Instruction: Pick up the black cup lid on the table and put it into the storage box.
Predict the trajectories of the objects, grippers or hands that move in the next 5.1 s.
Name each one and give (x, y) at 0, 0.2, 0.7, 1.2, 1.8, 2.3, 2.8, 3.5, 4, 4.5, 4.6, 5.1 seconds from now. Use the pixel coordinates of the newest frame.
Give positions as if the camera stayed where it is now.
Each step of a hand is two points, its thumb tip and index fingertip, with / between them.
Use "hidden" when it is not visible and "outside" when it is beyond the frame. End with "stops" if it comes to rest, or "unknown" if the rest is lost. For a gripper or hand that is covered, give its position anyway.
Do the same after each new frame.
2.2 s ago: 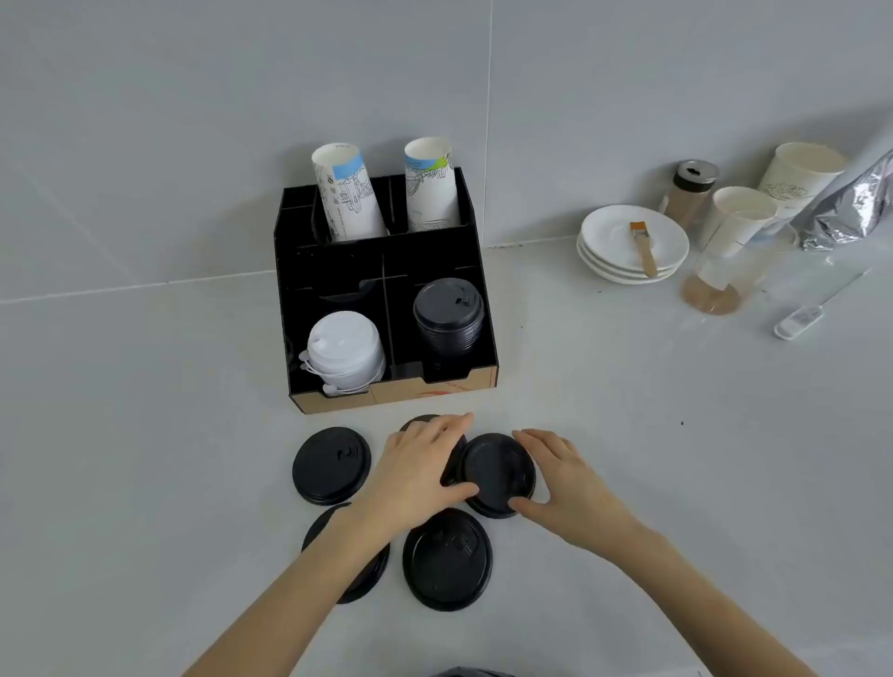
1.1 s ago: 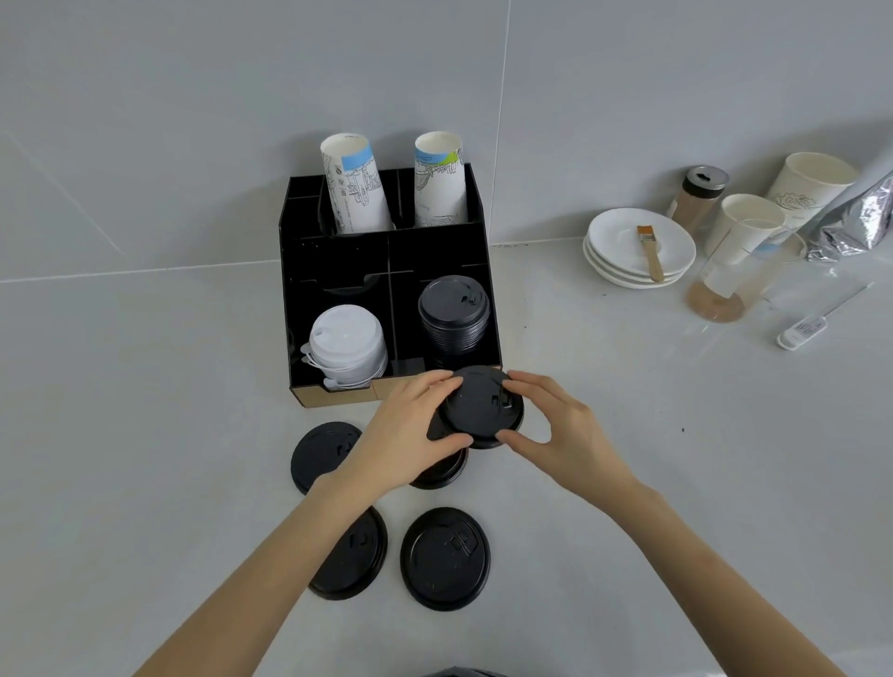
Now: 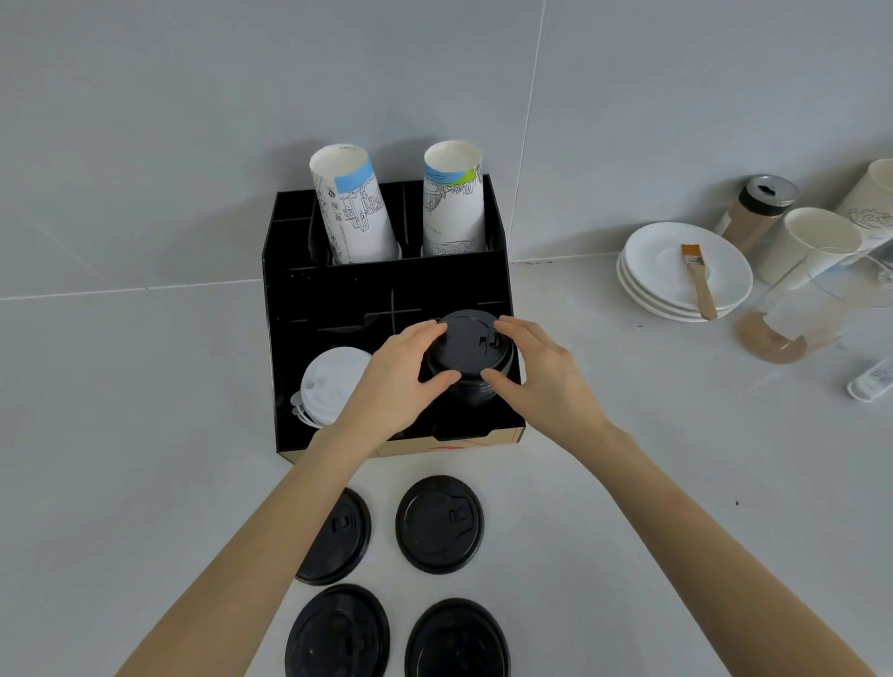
black cup lid: (440, 523) (440, 523) (440, 523) (440, 523) (440, 525) (448, 506) (466, 401) (471, 343) stops
left hand: (457, 367)/(445, 312) (459, 372)/(449, 322) (447, 389)/(436, 331) (416, 486)/(409, 423) (440, 550)/(427, 479) (445, 532)/(435, 461) (451, 431)/(438, 368) (455, 368)/(445, 324) (452, 370)/(441, 322) (435, 424)/(428, 368) (431, 456)/(424, 397) (437, 639)/(430, 551)
right hand: (484, 366)/(494, 317) (486, 376)/(494, 331) (496, 388)/(503, 336) (475, 500)/(470, 441) (455, 553)/(449, 483) (465, 532)/(461, 468) (488, 434)/(493, 372) (485, 370)/(495, 323) (483, 373)/(495, 324) (487, 425)/(490, 368) (485, 450)/(488, 392) (469, 648)/(464, 554)

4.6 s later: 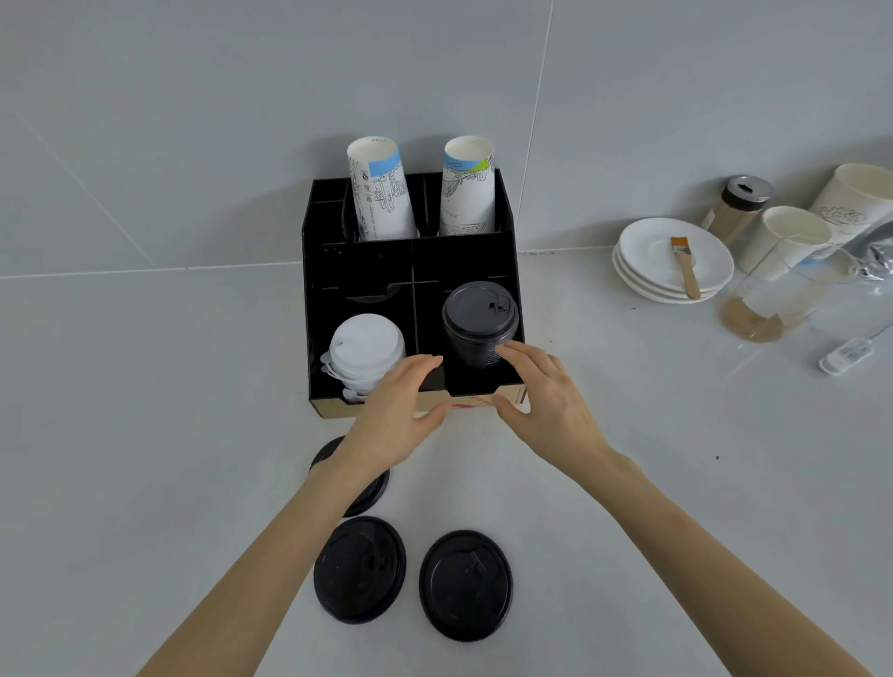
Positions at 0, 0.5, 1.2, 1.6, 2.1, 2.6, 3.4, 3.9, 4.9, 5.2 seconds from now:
black cup lid: (466, 585) (466, 585) (463, 570) (471, 507) (476, 417) (483, 327) (481, 306) stops
left hand: (447, 397)/(441, 349) (450, 551)/(444, 481) (471, 619)/(461, 520) (470, 548)/(462, 466) (473, 445)/(465, 377) (470, 349)/(463, 300) (467, 323)/(462, 288) (470, 326)/(462, 289) (351, 421)/(343, 374) (339, 481)/(320, 425)
right hand: (493, 393)/(497, 344) (478, 557)/(474, 482) (474, 604)/(462, 518) (475, 541)/(480, 462) (485, 446)/(488, 379) (492, 348)/(499, 298) (488, 328)/(501, 285) (487, 331)/(502, 288) (397, 427)/(392, 373) (376, 477)/(365, 418)

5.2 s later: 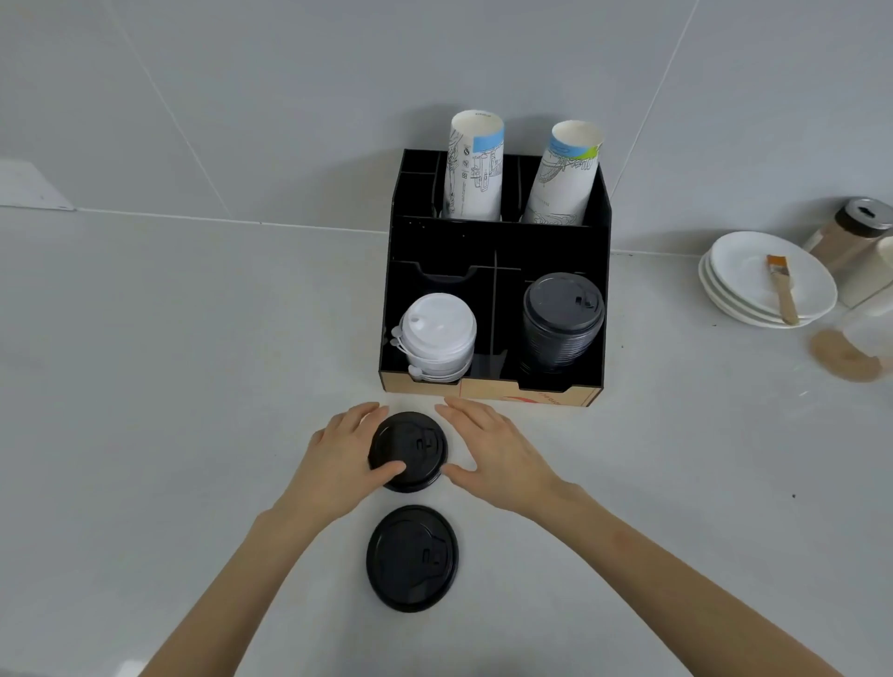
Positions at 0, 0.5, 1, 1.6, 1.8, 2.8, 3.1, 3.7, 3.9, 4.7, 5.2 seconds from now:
black cup lid: (407, 451) (410, 449) (453, 424) (541, 337) (557, 311) (568, 299) stops
black cup lid: (412, 558) (412, 558) (412, 558) (412, 558) (412, 558) (412, 558) (412, 558) (412, 558) (412, 558) (411, 557) (426, 525)
left hand: (403, 456)/(388, 398) (406, 471)/(389, 408) (454, 451)/(438, 383) (531, 355)/(524, 297) (545, 331)/(538, 275) (558, 317)/(551, 271) (555, 322)/(548, 271) (477, 377)/(472, 323) (445, 425)/(434, 365) (413, 612)/(403, 499) (437, 572)/(415, 473)
right hand: (441, 459)/(435, 398) (428, 469)/(418, 412) (471, 447)/(465, 387) (559, 360)/(563, 306) (573, 336)/(578, 284) (579, 325)/(588, 281) (582, 325)/(591, 281) (539, 383)/(545, 326) (508, 436)/(509, 374) (432, 582)/(417, 508) (447, 547)/(434, 483)

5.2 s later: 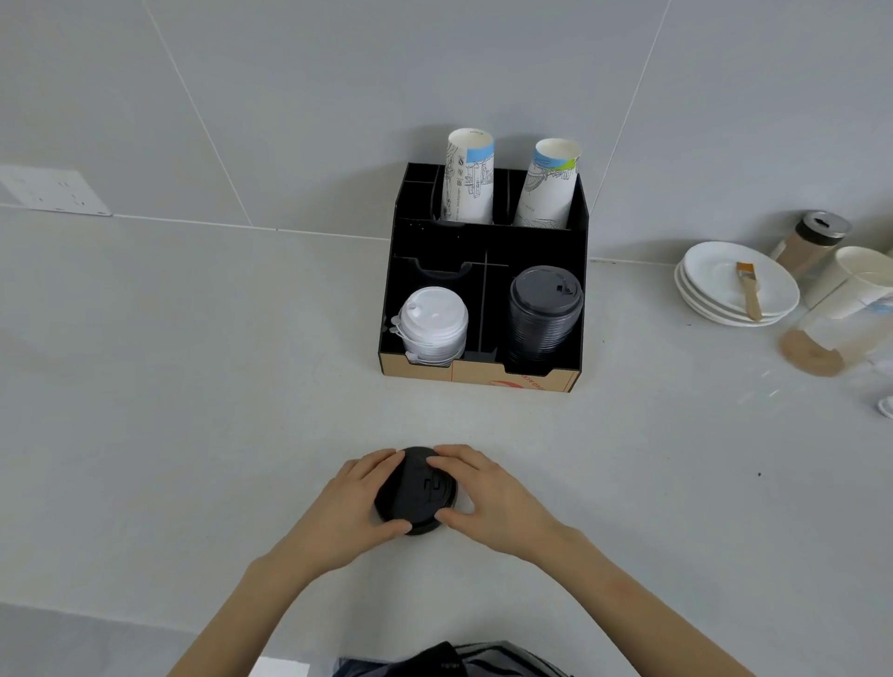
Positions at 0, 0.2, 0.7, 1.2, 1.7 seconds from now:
black cup lid: (416, 490) (434, 452) (500, 362) (544, 300) (549, 288)
left hand: (423, 520)/(407, 439) (445, 475)/(427, 408) (503, 379)/(492, 320) (542, 315)/(536, 266) (545, 304)/(539, 261)
right hand: (433, 502)/(424, 447) (456, 466)/(449, 416) (519, 380)/(520, 331) (558, 315)/(564, 273) (560, 301)/(569, 265)

